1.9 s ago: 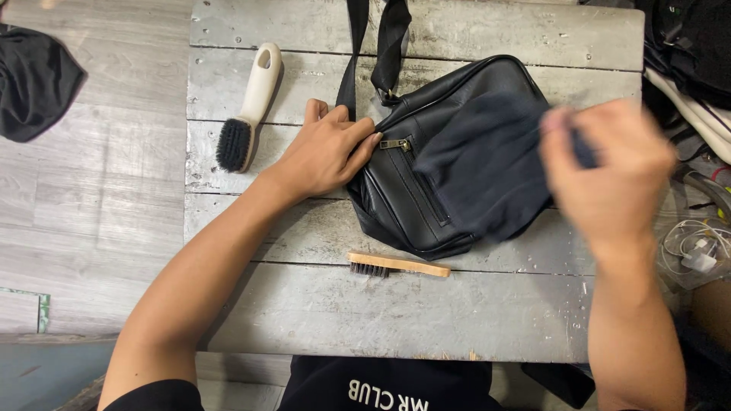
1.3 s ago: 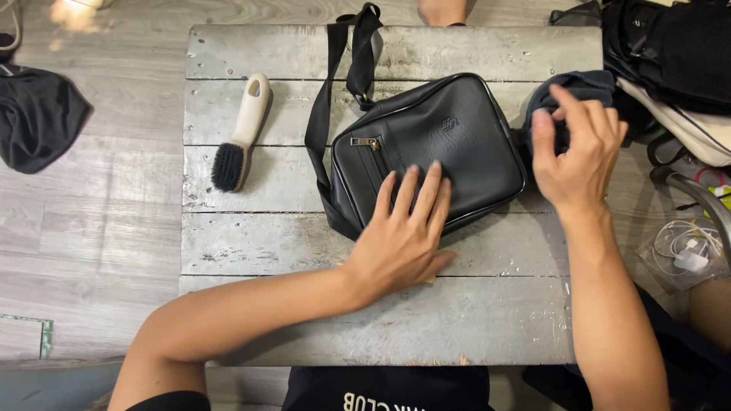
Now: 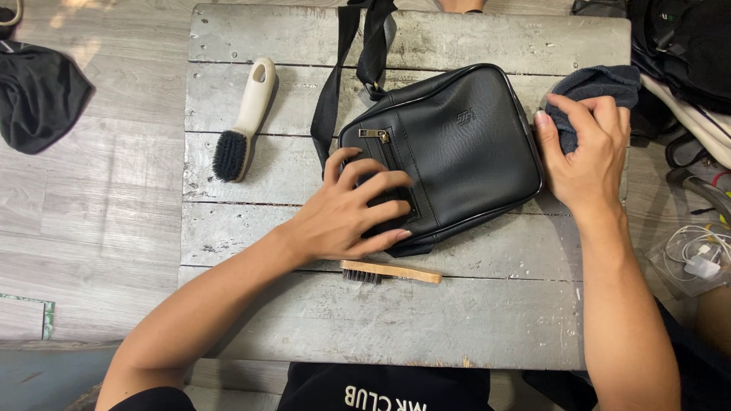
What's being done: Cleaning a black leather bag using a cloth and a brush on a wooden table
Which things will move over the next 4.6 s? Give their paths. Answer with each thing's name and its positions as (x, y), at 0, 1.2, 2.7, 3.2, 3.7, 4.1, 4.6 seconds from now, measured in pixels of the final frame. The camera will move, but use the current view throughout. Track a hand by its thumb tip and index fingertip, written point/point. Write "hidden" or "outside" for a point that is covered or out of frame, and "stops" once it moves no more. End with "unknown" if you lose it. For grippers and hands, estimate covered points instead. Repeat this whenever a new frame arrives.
dark blue-grey cloth: (592, 100) (591, 101) (584, 107) (569, 125) stops
left hand: (407, 235)/(404, 210) (404, 233)/(404, 200) (400, 221)/(404, 162) (404, 233)/(393, 135) (403, 232)/(392, 136) (404, 243)/(394, 135) (404, 242)/(394, 133)
right hand: (543, 115)/(549, 96) (542, 115)/(547, 96) (525, 122)/(542, 104) (416, 209)/(394, 185) (429, 203)/(405, 204) (429, 215)/(413, 194) (440, 219)/(422, 203)

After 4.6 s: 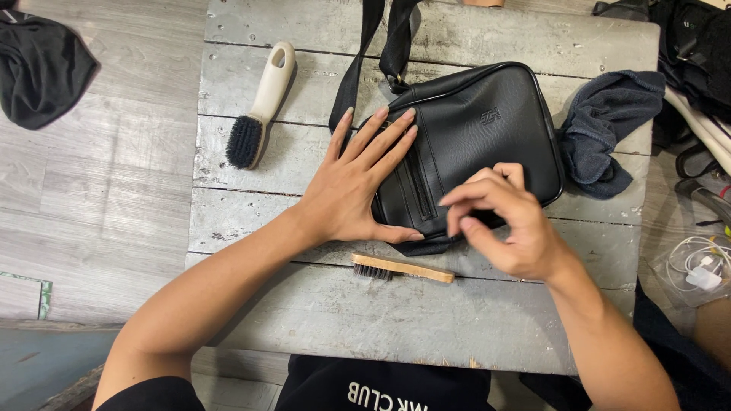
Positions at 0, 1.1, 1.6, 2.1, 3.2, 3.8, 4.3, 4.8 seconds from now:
right hand: (462, 220)/(444, 202) (467, 212)/(458, 200) (452, 226)/(435, 202) (461, 220)/(439, 192) (479, 218)/(469, 185) (472, 216)/(464, 180) (454, 223)/(440, 195) (473, 223)/(465, 201)

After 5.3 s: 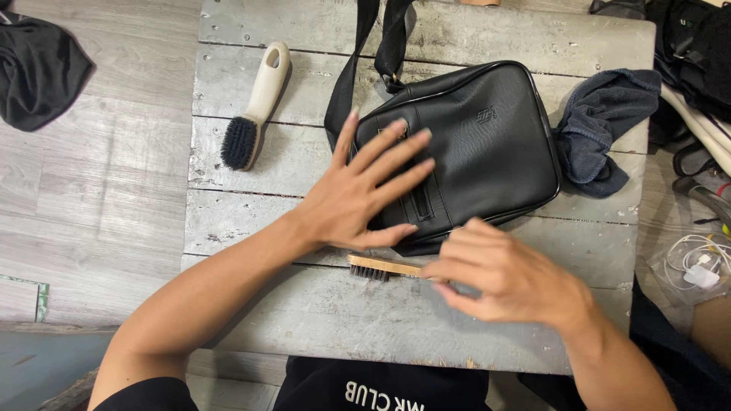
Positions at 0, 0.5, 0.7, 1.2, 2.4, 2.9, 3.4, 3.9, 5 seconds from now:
black leather bag: (457, 153) (457, 154) (461, 139) (409, 81) (425, 135) (440, 136) (435, 147) (432, 146) (434, 155)
small wooden brush: (397, 268) (433, 291) (510, 180) (546, 141) (484, 163) (432, 203) (433, 199) (482, 141) (446, 180)
left hand: (416, 230)/(435, 163) (421, 237)/(444, 198) (426, 219)/(440, 185) (366, 159)/(358, 107) (378, 150)/(349, 68) (377, 144)/(358, 80) (370, 128)/(373, 78) (362, 122)/(368, 78) (366, 128)/(372, 79)
right hand: (430, 285)/(429, 278) (457, 288)/(447, 284) (552, 207)/(521, 173) (526, 171)/(538, 153) (494, 172)/(480, 135) (447, 218)/(431, 192) (447, 209)/(433, 197) (499, 160)/(480, 133) (453, 198)/(439, 171)

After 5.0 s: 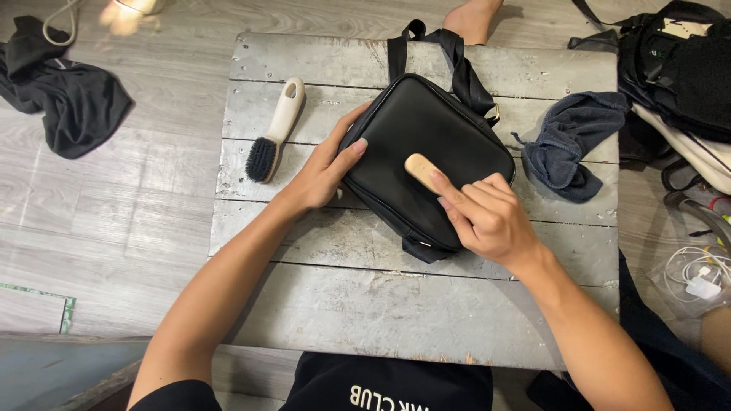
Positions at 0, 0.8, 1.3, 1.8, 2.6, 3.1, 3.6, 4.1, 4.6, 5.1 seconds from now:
small wooden brush: (437, 184) (416, 206) (413, 216) (427, 187) (391, 166) (436, 102) (395, 147) (383, 189) (424, 136) (414, 155)
left hand: (368, 140)/(373, 101) (367, 143)/(374, 103) (368, 142)/(377, 105) (366, 143)/(375, 106) (350, 124)/(377, 102) stops
right hand: (445, 201)/(431, 176) (428, 215)/(414, 196) (428, 222)/(407, 206) (442, 197)/(423, 181) (402, 179)/(407, 187) (442, 117)/(436, 88) (406, 173)/(400, 171) (396, 201)/(376, 187) (441, 158)/(425, 132) (428, 183)/(416, 176)

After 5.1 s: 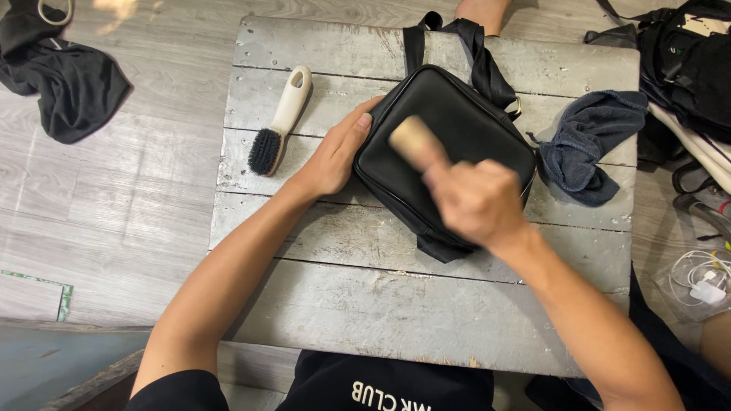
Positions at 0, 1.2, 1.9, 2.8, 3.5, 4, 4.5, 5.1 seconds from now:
small wooden brush: (425, 152) (401, 177) (429, 202) (448, 179) (405, 186) (421, 170) (509, 145) (431, 212)
left hand: (365, 116)/(390, 97) (368, 116)/(391, 96) (391, 138)/(398, 96) (387, 135)/(394, 96) (374, 121)/(393, 96) (374, 122)/(393, 98) (377, 119)/(396, 96) (382, 133)/(370, 82)
right hand: (439, 180)/(427, 173) (415, 186)/(396, 177) (445, 220)/(423, 201) (466, 192)/(449, 177) (418, 206)/(396, 185) (436, 185)/(425, 178) (508, 165)/(506, 131) (441, 230)/(422, 209)

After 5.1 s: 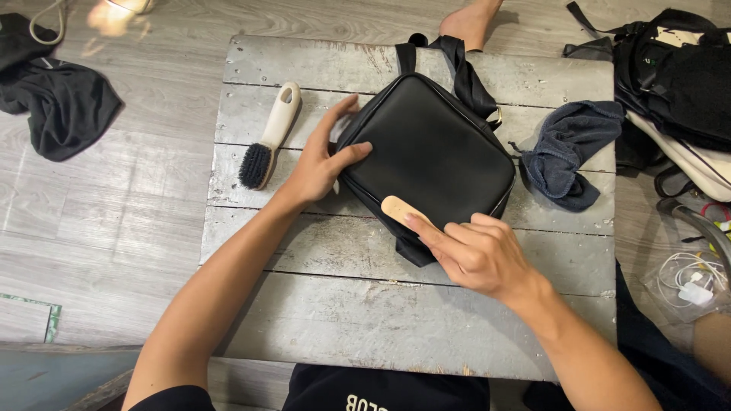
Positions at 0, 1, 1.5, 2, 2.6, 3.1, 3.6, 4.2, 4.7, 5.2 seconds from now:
black leather bag: (424, 161) (409, 145) stops
small wooden brush: (418, 223) (411, 233) (428, 211) (474, 176) (437, 206) (423, 227) (418, 231) (481, 169) (479, 169) (431, 204)
left hand: (369, 146)/(356, 97) (348, 118)/(344, 99) stops
right hand: (429, 239)/(409, 220) (424, 243)/(402, 224) (437, 225)/(414, 190) (479, 200)/(467, 155) (456, 217)/(435, 184) (433, 240)/(408, 216) (430, 247)/(405, 219) (486, 187)/(472, 153) (477, 191)/(469, 152) (442, 229)/(427, 211)

